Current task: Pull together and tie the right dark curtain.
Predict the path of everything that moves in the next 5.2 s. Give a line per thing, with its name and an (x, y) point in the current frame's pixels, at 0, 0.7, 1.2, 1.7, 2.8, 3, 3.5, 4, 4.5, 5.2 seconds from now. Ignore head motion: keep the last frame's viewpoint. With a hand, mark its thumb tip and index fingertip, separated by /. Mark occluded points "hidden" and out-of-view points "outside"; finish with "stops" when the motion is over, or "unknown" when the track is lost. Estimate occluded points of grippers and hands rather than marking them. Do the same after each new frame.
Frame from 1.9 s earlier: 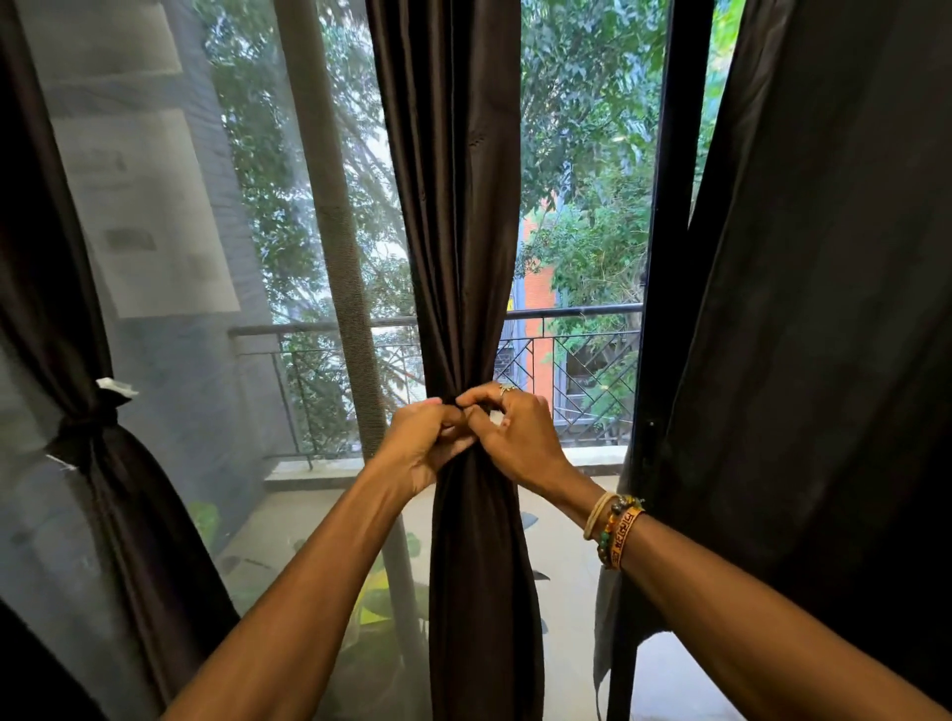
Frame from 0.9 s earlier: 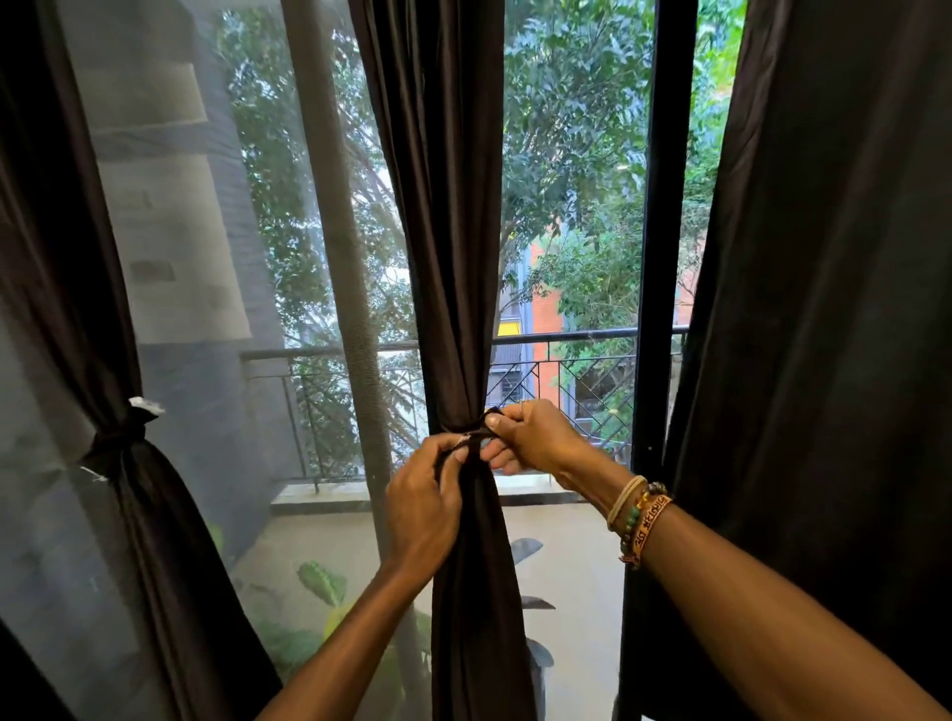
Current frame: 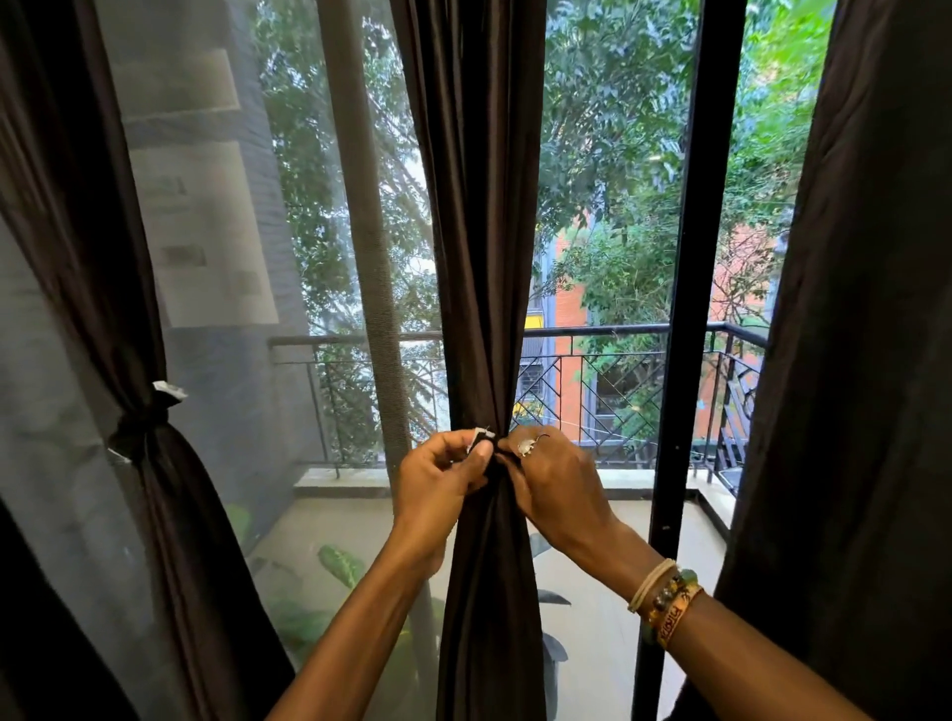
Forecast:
dark brown curtain: (483, 349) (482, 362) (492, 390) (489, 390) (492, 372) (499, 374) (489, 369) (491, 369) (492, 369) (513, 372)
left hand: (486, 446)/(485, 438) (507, 456)/(499, 419) (484, 475)/(480, 456) (501, 473)/(495, 473) (487, 479)/(500, 437) (492, 476)/(503, 459) (494, 480)/(500, 448) (500, 491)/(507, 468) (491, 479)/(505, 467) (519, 513)/(512, 478)
right hand: (505, 458)/(505, 445) (500, 451)/(495, 450) (496, 472)/(494, 475) (510, 476)/(527, 508) (520, 476)/(511, 439) (525, 483)/(516, 455) (523, 460)/(530, 481) (525, 481)/(523, 445) (528, 489)/(517, 461) (540, 503)/(524, 505)

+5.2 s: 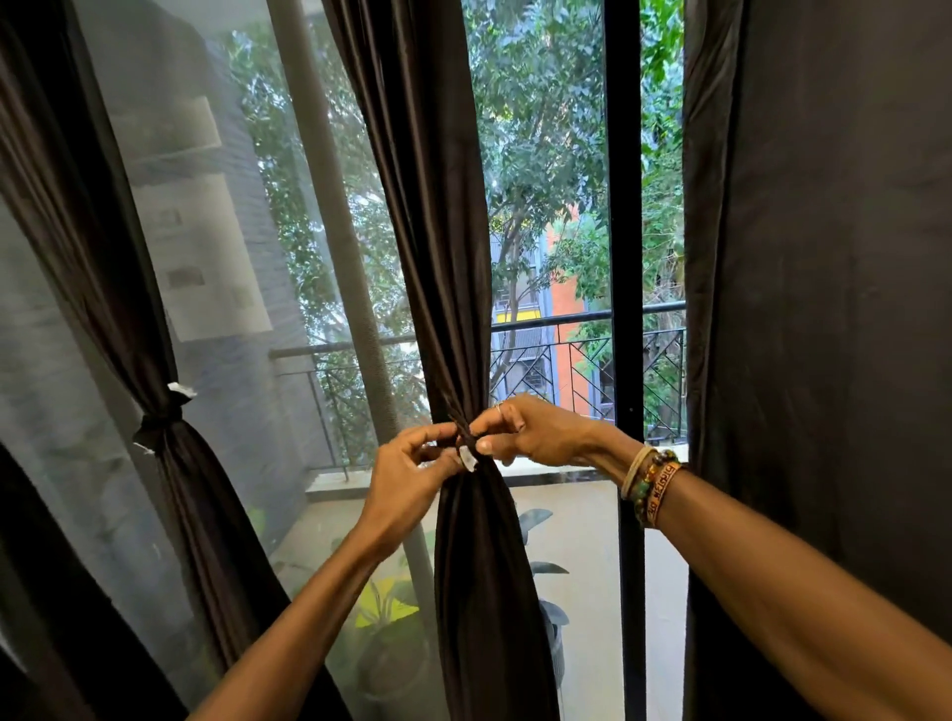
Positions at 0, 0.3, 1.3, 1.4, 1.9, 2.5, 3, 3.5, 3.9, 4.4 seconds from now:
dark brown curtain: (454, 345) (446, 348) (440, 343) (447, 334) (440, 326) (452, 295) (487, 241) (494, 266) (504, 261) (498, 256)
left hand: (464, 454)/(458, 427) (453, 449)/(455, 433) (480, 439)/(450, 411) (490, 440)/(485, 435) (498, 460)/(488, 455) (498, 423)/(432, 394) (488, 308)/(447, 254) (457, 289)/(440, 267) (456, 294)/(450, 282) (453, 322)/(427, 250)
right hand: (484, 447)/(473, 451) (479, 431)/(472, 430) (417, 387)/(464, 365) (411, 376)/(465, 356) (417, 367)/(437, 367) (422, 359)/(452, 340) (481, 298)/(487, 251) (450, 277)/(467, 261) (445, 260)/(474, 263) (454, 266)/(460, 215)

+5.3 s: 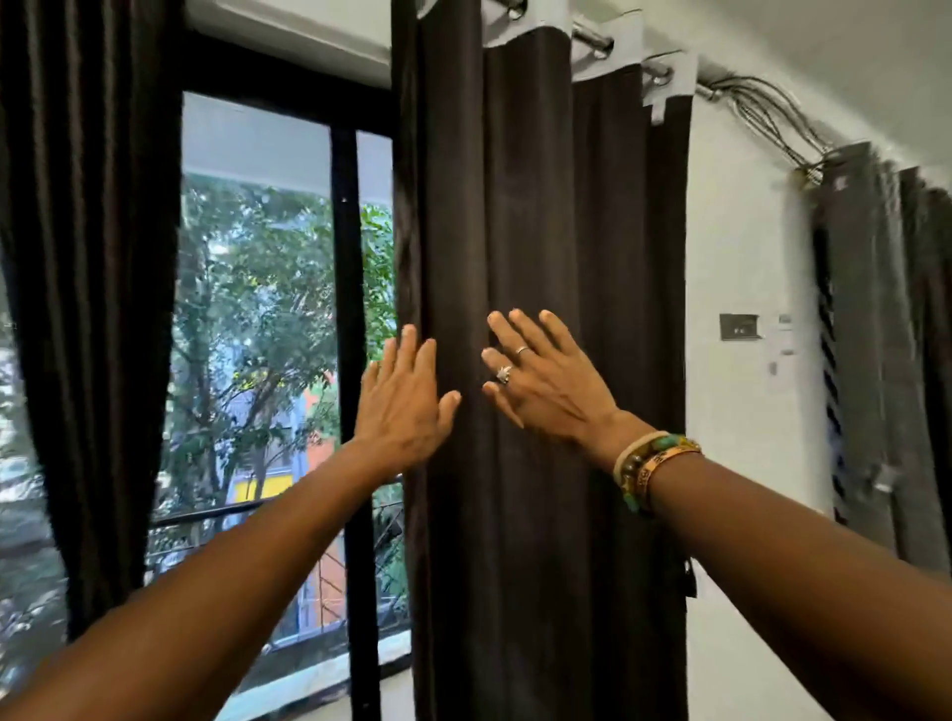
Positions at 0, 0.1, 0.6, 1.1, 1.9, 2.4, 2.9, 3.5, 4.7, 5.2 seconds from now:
dark brown curtain: (543, 401) (543, 401) (529, 363) (535, 368) (556, 425) (565, 425) (536, 411) (509, 384) (493, 274) (470, 229)
left hand: (456, 389)/(427, 333) (462, 386)/(429, 340) (439, 371)/(400, 339) (408, 404)/(401, 374) (397, 476)/(399, 476) (440, 451)/(414, 451) (486, 437)/(433, 412) (472, 420)/(446, 365) (473, 230)/(472, 217) (446, 173)/(427, 106)
right hand: (494, 384)/(502, 357) (521, 385)/(528, 363) (527, 374)/(550, 358) (465, 372)/(471, 365) (497, 389)/(530, 375) (508, 399)/(537, 392) (451, 415)/(435, 413) (560, 372)/(556, 371) (498, 228)/(491, 228) (493, 160)/(508, 115)

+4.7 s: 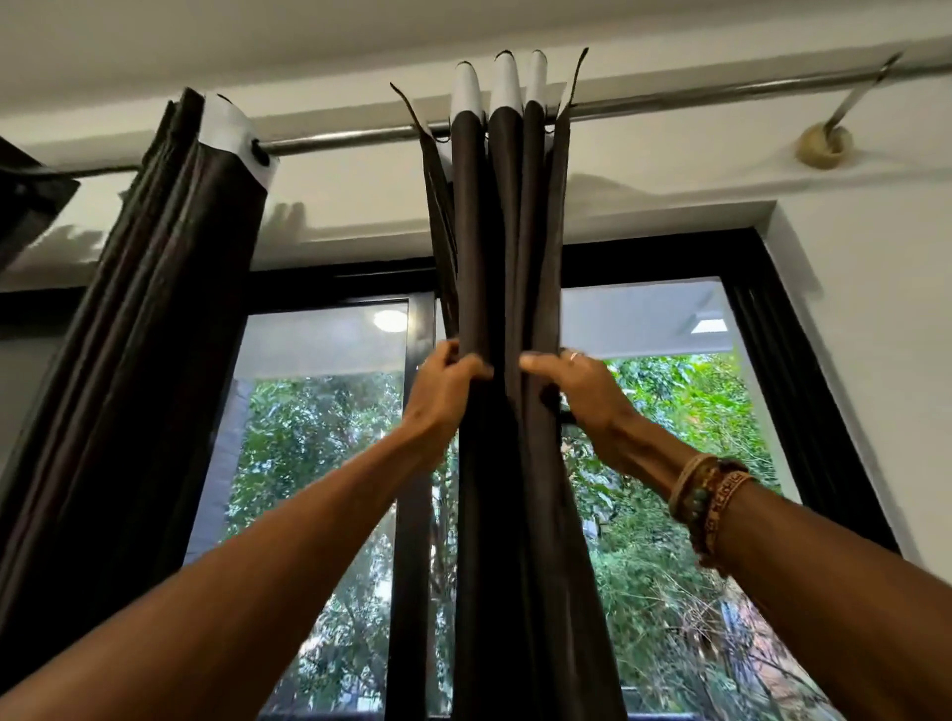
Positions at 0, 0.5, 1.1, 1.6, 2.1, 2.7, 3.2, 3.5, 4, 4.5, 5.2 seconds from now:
dark brown curtain: (509, 439) (518, 375) (505, 481) (509, 566) outside outside outside outside outside outside outside
left hand: (486, 374)/(484, 357) (471, 311)/(439, 248) (507, 453)/(522, 439) (508, 564)/(533, 564) (485, 713)/outside outside outside outside outside outside outside
right hand: (522, 364)/(521, 365) (548, 278)/(562, 222) (485, 428)/(486, 423) (485, 518)/(468, 578) (543, 682)/(489, 714) outside outside outside outside outside outside

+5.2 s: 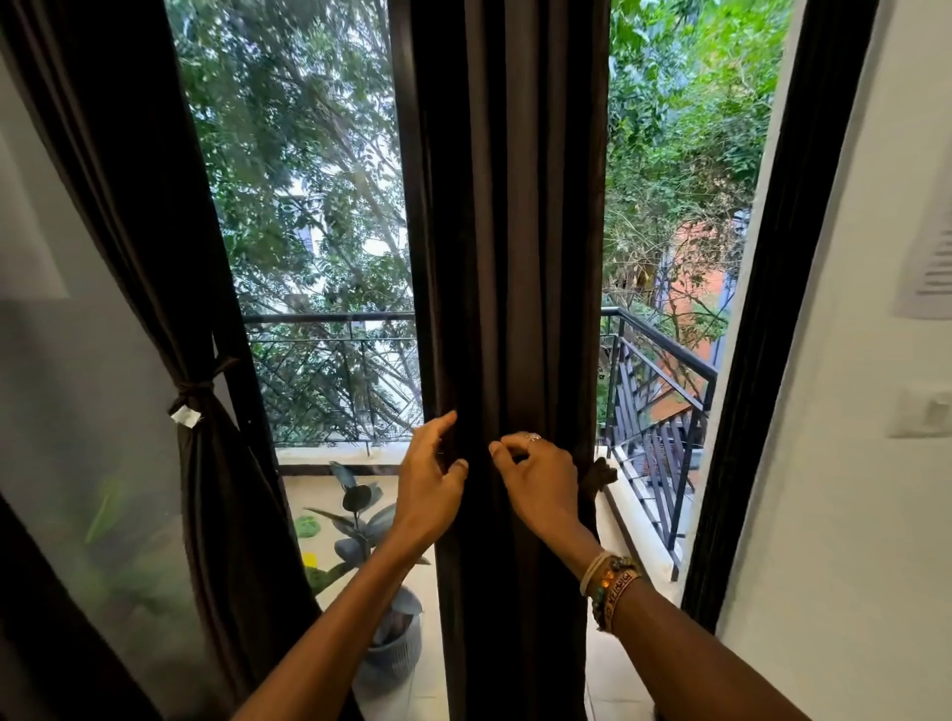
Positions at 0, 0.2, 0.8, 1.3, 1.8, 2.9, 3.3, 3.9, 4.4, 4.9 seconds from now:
dark brown curtain: (515, 349) (520, 352) (509, 360) (511, 365) (537, 354) (514, 359) (516, 356) (527, 350) (528, 347) (506, 347)
left hand: (461, 458)/(458, 414) (488, 418)/(470, 411) (464, 422)/(446, 411) (461, 410)/(447, 414) (532, 385)/(495, 377) (514, 385)/(507, 379) (525, 394)/(518, 385) (505, 385)/(524, 403) (493, 447)/(510, 443) (500, 411)/(507, 403)
right hand: (496, 441)/(494, 443) (475, 455)/(464, 448) (518, 431)/(527, 428) (510, 431)/(553, 400) (509, 443)/(496, 434) (525, 485)/(548, 493) (518, 474)/(520, 453) (492, 481)/(513, 435) (539, 495)/(516, 462) (514, 470)/(519, 426)

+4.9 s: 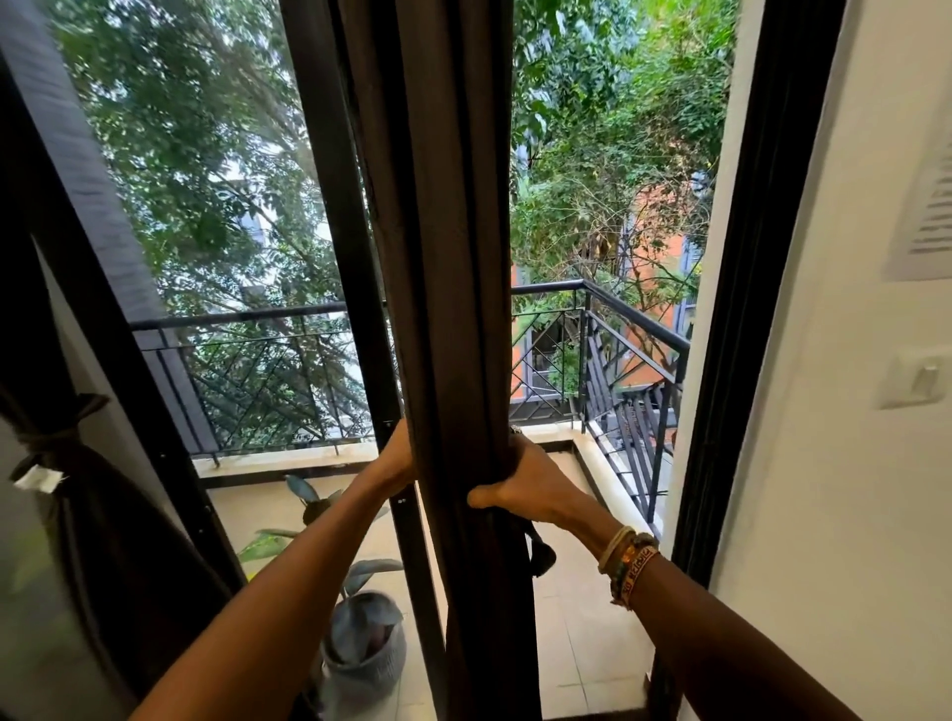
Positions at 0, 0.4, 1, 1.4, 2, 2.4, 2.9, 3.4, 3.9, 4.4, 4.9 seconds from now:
dark brown curtain: (454, 349) (461, 352) (498, 359) (490, 366) (489, 363) (472, 368) (453, 358) (464, 356) (477, 359) stops
left hand: (453, 426)/(460, 418) (441, 467)/(451, 462) (490, 456)/(487, 450) (461, 473)/(478, 468) (487, 473)/(491, 470) (476, 462)/(482, 460) (501, 464)/(480, 453) (467, 478)/(464, 457) (445, 481)/(454, 457) (455, 481)/(453, 456) (469, 460)/(470, 452)
right hand: (473, 498)/(476, 444) (474, 480)/(500, 466) (497, 473)/(516, 447) (456, 480)/(470, 472) (491, 456)/(496, 461) (469, 433)/(479, 478) (450, 436)/(459, 454) (477, 449)/(478, 459) (498, 455)/(502, 474) (474, 493)/(484, 483) (481, 490)/(485, 488)

